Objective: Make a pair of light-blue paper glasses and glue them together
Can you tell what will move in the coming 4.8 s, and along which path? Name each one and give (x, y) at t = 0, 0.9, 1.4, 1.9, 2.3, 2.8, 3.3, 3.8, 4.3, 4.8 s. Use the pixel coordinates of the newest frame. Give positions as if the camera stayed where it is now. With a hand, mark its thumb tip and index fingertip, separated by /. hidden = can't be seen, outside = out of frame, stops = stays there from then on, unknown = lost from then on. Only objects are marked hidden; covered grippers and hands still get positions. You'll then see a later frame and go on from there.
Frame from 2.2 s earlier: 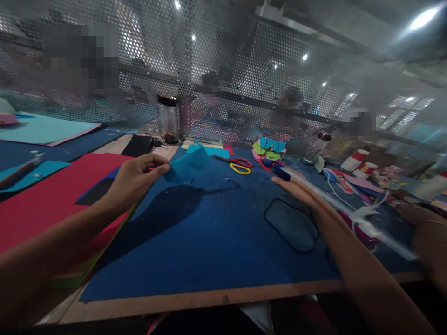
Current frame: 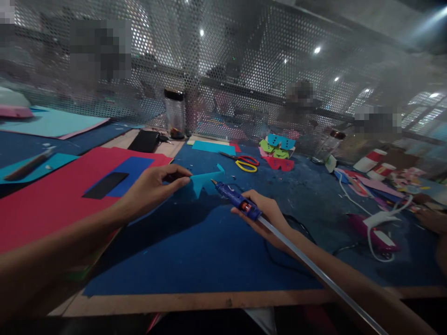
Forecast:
light-blue paper glasses cutout: (205, 181) (207, 184) (207, 184) (207, 183) (206, 183) (206, 183) (197, 174) (158, 146) (154, 147) (157, 150)
blue hot glue gun with long glue stick: (238, 201) (238, 202) (238, 202) (238, 202) (237, 202) (239, 202) (246, 193) (237, 169) (207, 163) (208, 165)
left hand: (192, 179)/(192, 179) (193, 181)/(194, 182) (193, 181)/(193, 181) (192, 181)/(194, 182) (191, 181)/(194, 181) (191, 180)/(193, 182) (185, 170)/(185, 171) (146, 146)/(147, 146) (141, 148)/(142, 150) (143, 150)/(145, 151)
right hand: (232, 210)/(239, 205) (234, 211)/(239, 206) (234, 211)/(239, 207) (231, 212)/(243, 208) (231, 212)/(243, 208) (231, 208)/(243, 206) (234, 210)/(240, 205) (226, 186)/(230, 185) (203, 180)/(206, 178) (204, 180)/(208, 179)

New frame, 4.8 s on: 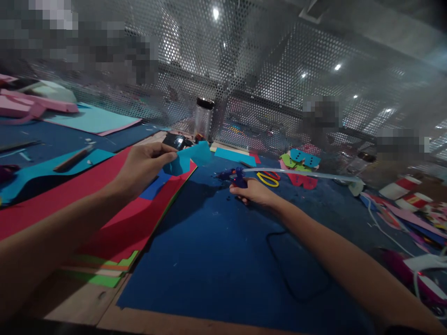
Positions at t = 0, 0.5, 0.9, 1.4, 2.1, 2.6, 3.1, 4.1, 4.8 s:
light-blue paper glasses cutout: (190, 156) (190, 157) (190, 157) (194, 165) (206, 179) stops
blue hot glue gun with long glue stick: (234, 176) (233, 176) (235, 176) (249, 184) (244, 192) stops
left hand: (178, 155)/(179, 157) (179, 157)/(180, 158) (180, 157)/(181, 158) (185, 161)/(184, 163) (198, 174)/(196, 176) stops
right hand: (229, 191)/(232, 190) (229, 190)/(232, 190) (230, 189)/(232, 188) (241, 200)/(240, 198) (236, 208)/(237, 204) (239, 207)/(244, 206) (238, 207)/(241, 204) (238, 207)/(243, 208) (238, 207)/(244, 209)

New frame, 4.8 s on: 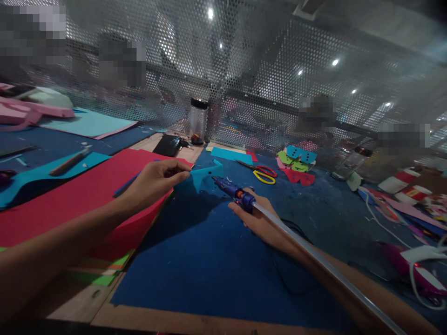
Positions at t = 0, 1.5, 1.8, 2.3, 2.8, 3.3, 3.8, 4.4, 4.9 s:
light-blue paper glasses cutout: (200, 177) (200, 177) (199, 176) (192, 162) (189, 159) (186, 157) (186, 157) (189, 161) (198, 176)
blue hot glue gun with long glue stick: (236, 193) (236, 192) (239, 188) (246, 179) (229, 175) (224, 175) (225, 175) (242, 177) (244, 187)
left hand: (192, 173)/(191, 176) (191, 173)/(191, 176) (191, 173)/(191, 175) (182, 162)/(181, 163) unknown
right hand: (231, 205)/(238, 206) (231, 205)/(239, 206) (230, 202)/(235, 205) (234, 193)/(235, 199) (223, 186)/(227, 189) (219, 185)/(224, 187) (218, 186)/(223, 187) (233, 190)/(235, 193) (232, 201)/(233, 200)

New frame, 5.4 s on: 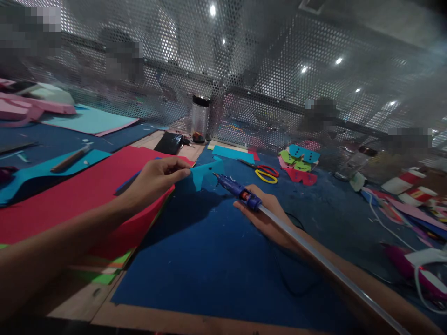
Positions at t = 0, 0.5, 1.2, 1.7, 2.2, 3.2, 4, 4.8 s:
blue hot glue gun with long glue stick: (240, 192) (238, 195) (236, 199) (235, 203) (236, 203) (236, 203) (237, 199) (237, 198)
right hand: (236, 206)/(240, 200) (240, 209)/(237, 198) (247, 209)/(237, 198) (249, 204)/(238, 198) (249, 203)/(238, 198) (249, 202)/(239, 197) (243, 208)/(238, 201) (243, 209)/(240, 202)

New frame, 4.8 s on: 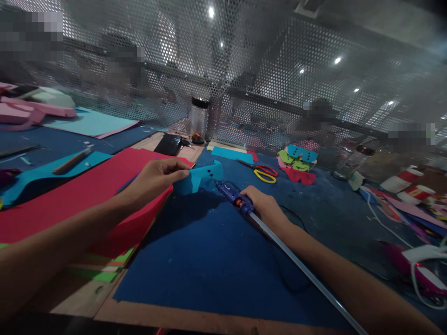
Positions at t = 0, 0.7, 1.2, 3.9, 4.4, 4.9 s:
light-blue paper glasses cutout: (199, 177) (198, 176) (198, 177) hidden (180, 157) (192, 171)
blue hot glue gun with long glue stick: (235, 197) (235, 197) (235, 196) (237, 182) (244, 181) (241, 194)
right hand: (242, 208)/(238, 202) (243, 207)/(240, 202) (242, 207)/(240, 202) (232, 192)/(237, 196) (236, 193)/(238, 194) (240, 208)/(238, 197)

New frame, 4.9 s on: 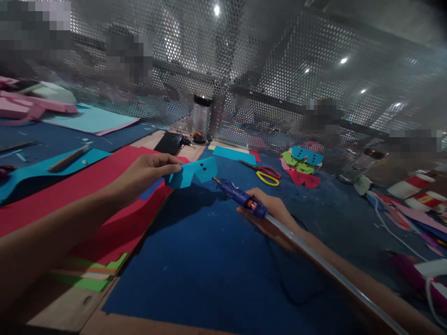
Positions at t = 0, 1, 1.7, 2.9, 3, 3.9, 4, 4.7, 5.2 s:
blue hot glue gun with long glue stick: (243, 198) (239, 203) stops
left hand: (184, 167)/(183, 172) (188, 171)/(187, 175) stops

